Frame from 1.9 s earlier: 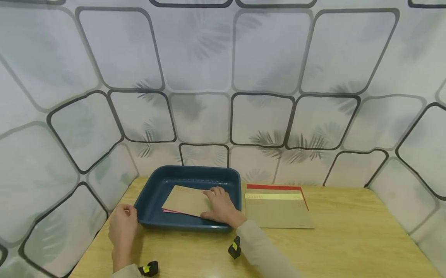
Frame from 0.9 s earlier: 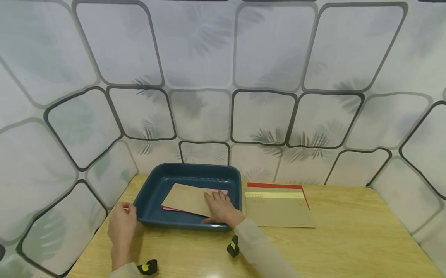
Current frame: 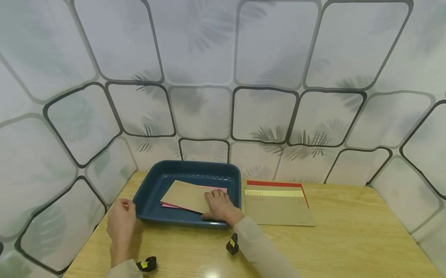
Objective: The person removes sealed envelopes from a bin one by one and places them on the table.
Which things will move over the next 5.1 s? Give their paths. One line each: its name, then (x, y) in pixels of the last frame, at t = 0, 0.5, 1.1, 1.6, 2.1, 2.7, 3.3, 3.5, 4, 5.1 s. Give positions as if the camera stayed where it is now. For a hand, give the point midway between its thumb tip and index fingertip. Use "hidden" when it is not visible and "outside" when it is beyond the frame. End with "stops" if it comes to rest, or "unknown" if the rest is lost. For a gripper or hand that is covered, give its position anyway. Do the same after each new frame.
brown kraft envelope: (192, 198) (192, 197) (192, 196) (191, 190) (192, 187) (194, 188) (199, 187) (201, 188) (202, 189) (214, 184)
right hand: (203, 205) (203, 207) (203, 207) (206, 200) (210, 196) (214, 191) (221, 186) (220, 188) (220, 190) (237, 185)

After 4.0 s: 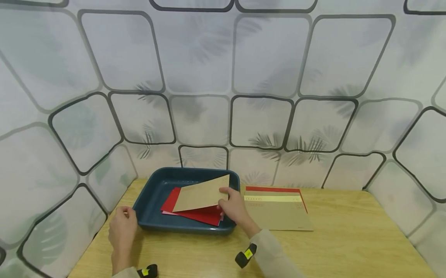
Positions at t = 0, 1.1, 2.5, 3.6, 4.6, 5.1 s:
brown kraft envelope: (202, 195) (214, 190) (261, 191) (284, 209) (282, 217) (283, 220)
right hand: (220, 195) (236, 191) (287, 195) (313, 206) (310, 214) (308, 218)

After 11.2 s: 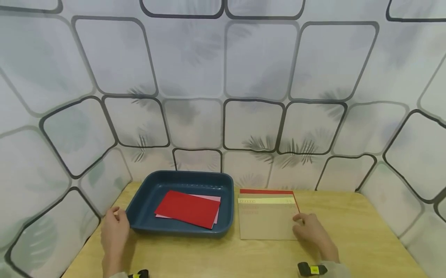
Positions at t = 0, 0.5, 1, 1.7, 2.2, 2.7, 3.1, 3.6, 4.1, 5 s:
right hand: (294, 224) (295, 222) (291, 211) (271, 209) (251, 208) (223, 209) (201, 213) (190, 215) (189, 214) (193, 218)

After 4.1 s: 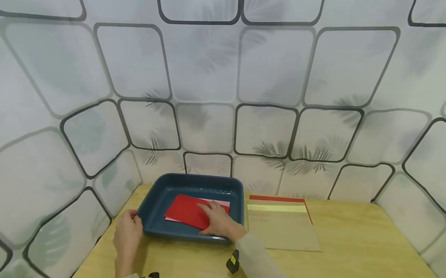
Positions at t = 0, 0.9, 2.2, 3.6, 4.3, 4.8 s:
red envelope: (197, 212) (196, 212) (197, 206) (189, 207) (198, 212) (200, 212)
right hand: (198, 219) (202, 223) (203, 218) (205, 213) (220, 200) (222, 200)

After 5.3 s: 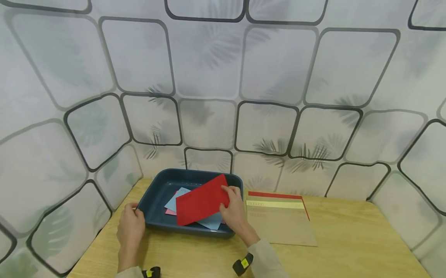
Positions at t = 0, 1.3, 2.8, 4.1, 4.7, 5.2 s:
red envelope: (203, 202) (235, 198) (261, 206) (286, 226) (281, 231) (281, 229)
right hand: (221, 195) (256, 194) (286, 208) (311, 223) (305, 228) (304, 226)

